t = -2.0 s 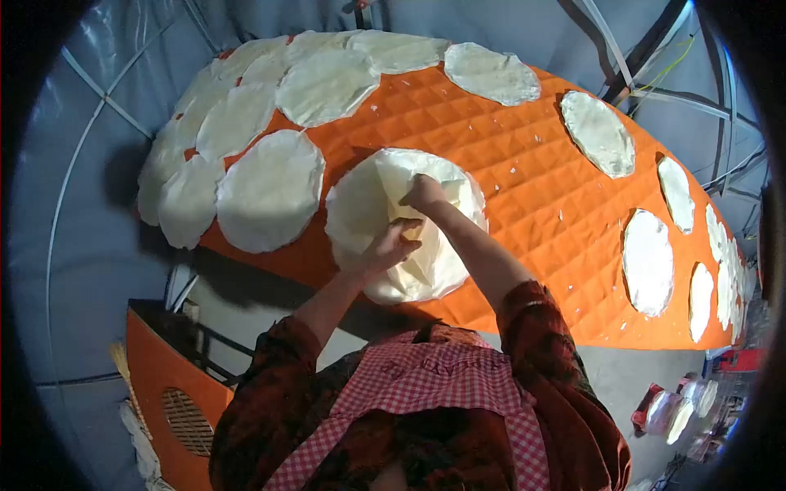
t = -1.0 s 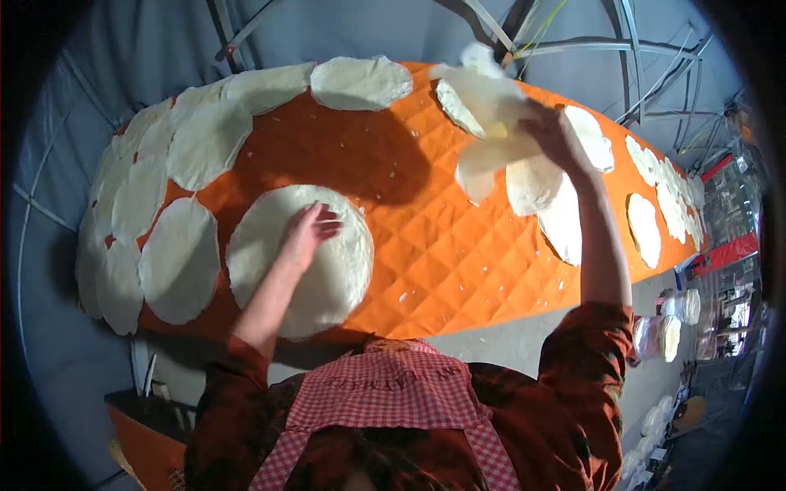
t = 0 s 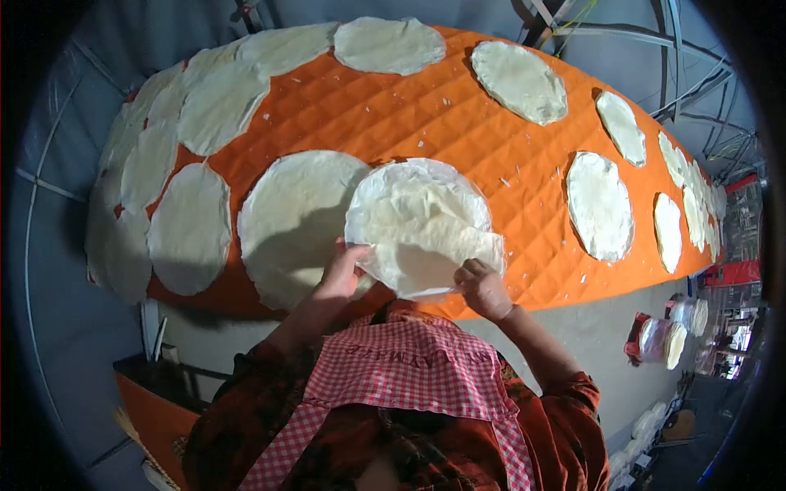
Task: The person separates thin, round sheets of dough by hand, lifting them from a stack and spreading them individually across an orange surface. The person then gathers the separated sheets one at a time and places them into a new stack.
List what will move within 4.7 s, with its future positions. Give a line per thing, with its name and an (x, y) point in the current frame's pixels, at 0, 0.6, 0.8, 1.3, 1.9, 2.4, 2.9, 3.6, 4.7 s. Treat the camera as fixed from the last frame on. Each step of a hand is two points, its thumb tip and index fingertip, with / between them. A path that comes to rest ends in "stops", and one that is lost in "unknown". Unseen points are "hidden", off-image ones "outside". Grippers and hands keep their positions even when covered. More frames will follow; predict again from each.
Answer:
thin round dough sheet: (421, 227) (420, 234) (427, 236) (422, 234) (423, 232) (452, 215) (365, 90) (308, 94) (308, 94)
stack of round dough sheets: (309, 228) (309, 228) (309, 228) (309, 228) (309, 228) (309, 228) (309, 228) (313, 227) (326, 218)
left hand: (366, 244)/(365, 232) (370, 242)/(373, 238) (385, 228)/(391, 221) (367, 248)/(369, 242) (376, 250)/(375, 247) (356, 212)/(360, 209) (242, 70)/(245, 73) (267, 281)/(258, 286) (272, 265)/(278, 257)
right hand: (459, 288)/(459, 277) (483, 252)/(494, 246) (473, 257)/(483, 252) (480, 292)/(489, 292) (472, 285)/(494, 281) (542, 263)/(547, 255) (473, 53)/(475, 42) (374, 212)/(371, 205) (286, 204)/(289, 192)

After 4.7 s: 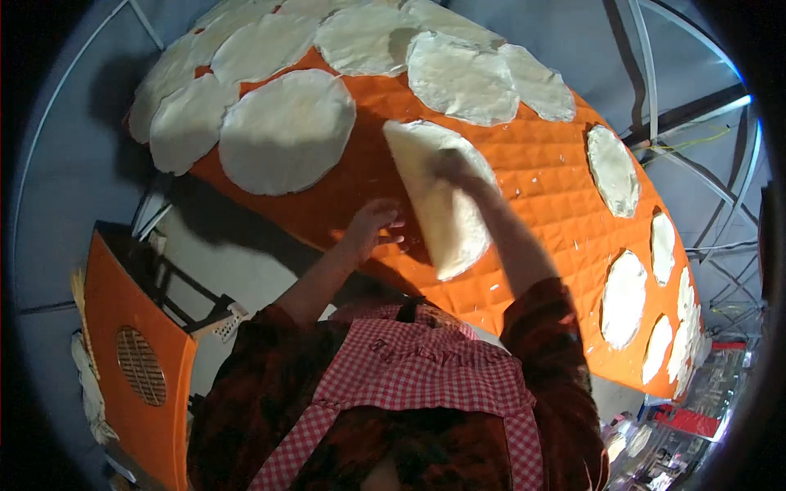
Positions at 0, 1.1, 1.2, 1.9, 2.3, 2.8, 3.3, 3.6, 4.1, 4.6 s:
stack of round dough sheets: (445, 196) (489, 220) (489, 220) (477, 231) stops
small torn dough scrap: hidden hidden hidden (510, 301) (504, 310) (495, 313) (483, 318) (483, 326) (434, 297) (401, 322)
left hand: (394, 211)/(397, 206) (432, 230)/(434, 231) (433, 231)/(434, 232) (429, 246)/(428, 246) (474, 251)/(481, 248) (512, 287)/(518, 280) (505, 256)/(505, 257) (392, 243)/(385, 225) (431, 286)/(426, 283) (397, 323)/(394, 322)
right hand: (426, 164)/(430, 156) (497, 296)/(491, 289) (495, 291)/(487, 286) (521, 335)/(520, 338) (511, 331)/(509, 332) (466, 319)/(466, 313) (487, 327)/(485, 307) (487, 332)/(483, 321) (446, 296)/(443, 296) (402, 333)/(395, 332)

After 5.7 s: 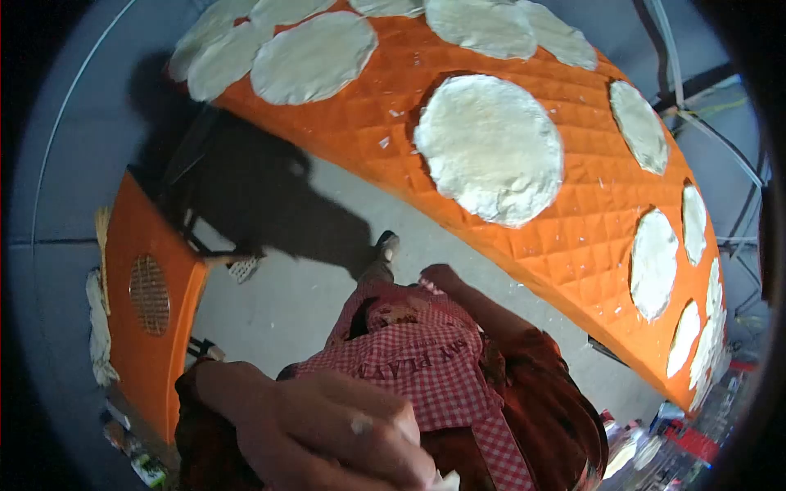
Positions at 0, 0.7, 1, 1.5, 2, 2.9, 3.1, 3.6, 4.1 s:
stack of round dough sheets: (489, 150) (489, 150) (489, 150) (489, 150) (495, 144) (497, 132) (518, 132) (507, 181) (528, 181)
thin round dough sheet: hidden hidden (485, 144) (478, 145) (651, 78) (436, 58) stops
left hand: outside (415, 141)/(408, 133) (441, 139)/(441, 134) (430, 112)/(427, 102) (430, 116)/(428, 113) (434, 98)/(451, 110) (445, 100)/(464, 121) (443, 141)/(473, 156) (482, 147)/(495, 162)
right hand: (425, 274)/(421, 277) (450, 162)/(453, 158) (438, 112)/(447, 115) (468, 123)/(469, 126) (673, 46)/(672, 47) (440, 134)/(453, 116) (539, 116)/(535, 112) (477, 242)/(491, 210) (515, 177)/(517, 168)

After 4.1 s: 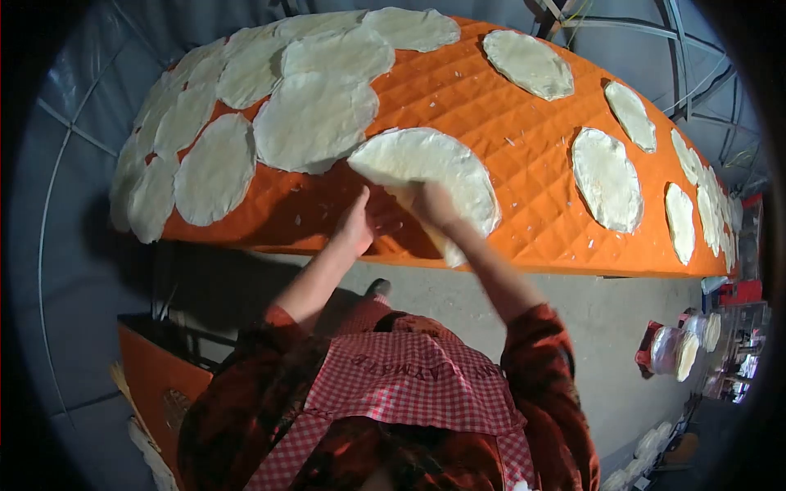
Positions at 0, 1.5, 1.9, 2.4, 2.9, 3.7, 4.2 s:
stack of round dough sheets: (430, 187) (450, 171) (434, 181) (442, 193) (434, 174) (369, 92) (374, 90)
thin round dough sheet: hidden (443, 178) (557, 134) (346, 87) (316, 183) stops
left hand: (364, 188)/(385, 192) (406, 193)/(412, 190) (381, 202)/(385, 204) (415, 221)/(421, 222) (431, 192)/(432, 193) (381, 148)/(381, 154) (516, 183)/(510, 178)
right hand: (408, 195)/(408, 184) (426, 189)/(427, 193) (588, 103)/(591, 102) (345, 145)/(327, 138) (444, 209)/(439, 207) (564, 257)/(560, 258) (566, 104)/(561, 104)

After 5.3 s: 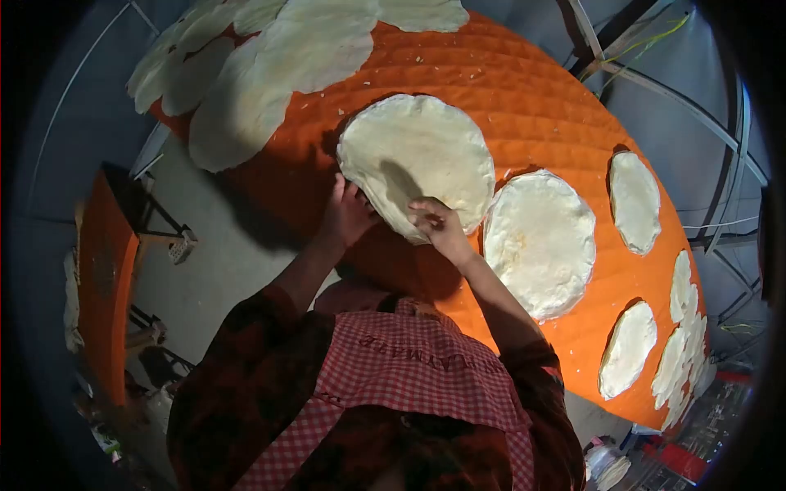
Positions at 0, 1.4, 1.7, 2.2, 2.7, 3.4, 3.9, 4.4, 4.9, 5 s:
stack of round dough sheets: (415, 166) (417, 166) (417, 164) (418, 167) (412, 174) (412, 168) (411, 164) (413, 167) (386, 180) (387, 178)
thin round dough sheet: hidden hidden hidden (407, 166) (435, 164) outside (498, 44) stops
thin round dough sheet: hidden hidden hidden hidden hidden hidden hidden (415, 187) (476, 105) (502, 59)
left hand: (340, 175)/(372, 174) (383, 190)/(370, 166) (386, 194)/(371, 167) (379, 191)/(367, 164) (370, 201)/(359, 183) (364, 200)/(356, 178) (370, 188)/(361, 165) (378, 207)/(370, 178) (327, 200)/(324, 176) (327, 201)/(324, 179)
right hand: (416, 221)/(416, 207) (398, 205)/(400, 197) (393, 216)/(399, 207) (403, 182)/(407, 174) (449, 143)/(446, 147) outside (393, 213)/(399, 187) (407, 221)/(410, 212) (516, 57)/(514, 53) (537, 10)/(535, 9)

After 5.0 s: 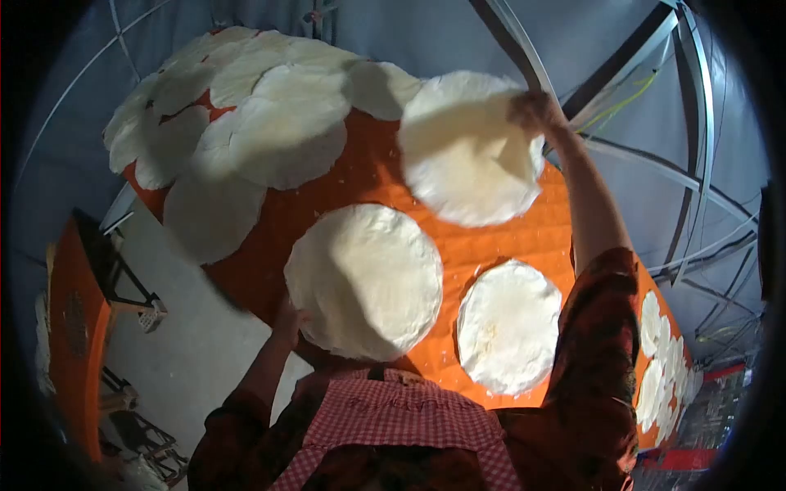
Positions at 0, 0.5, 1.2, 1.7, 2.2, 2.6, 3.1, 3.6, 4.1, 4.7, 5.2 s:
stack of round dough sheets: (364, 281) (357, 281) (363, 284) (352, 292) (357, 301) (371, 292) (354, 333) (495, 382) (532, 453) (536, 441) (562, 331)
thin round dough sheet: (472, 149) (402, 147) stops
thin round dough sheet: hidden hidden (339, 290) (411, 270) (404, 106) (250, 252) (245, 277) (282, 246) (274, 237) (319, 315) (313, 290)
left hand: (310, 312)/(304, 287) (314, 324)/(311, 294) (338, 314)/(332, 286) (313, 319)/(308, 304) (353, 346)/(353, 334) (375, 365)/(381, 363) (392, 379)/(395, 367) (254, 259)/(242, 252) (260, 204)/(264, 203) (291, 350)/(293, 348) (263, 268)/(254, 261)
right hand: (515, 109)/(513, 107) (358, 218)/(361, 207) (344, 319)/(344, 306) (458, 216)/(456, 221) (407, 92)/(405, 84) (277, 318)/(273, 312) (331, 367)/(347, 323) (555, 413)/(565, 397) (590, 453)/(593, 445) (612, 423)/(621, 414) (549, 391)/(542, 369)

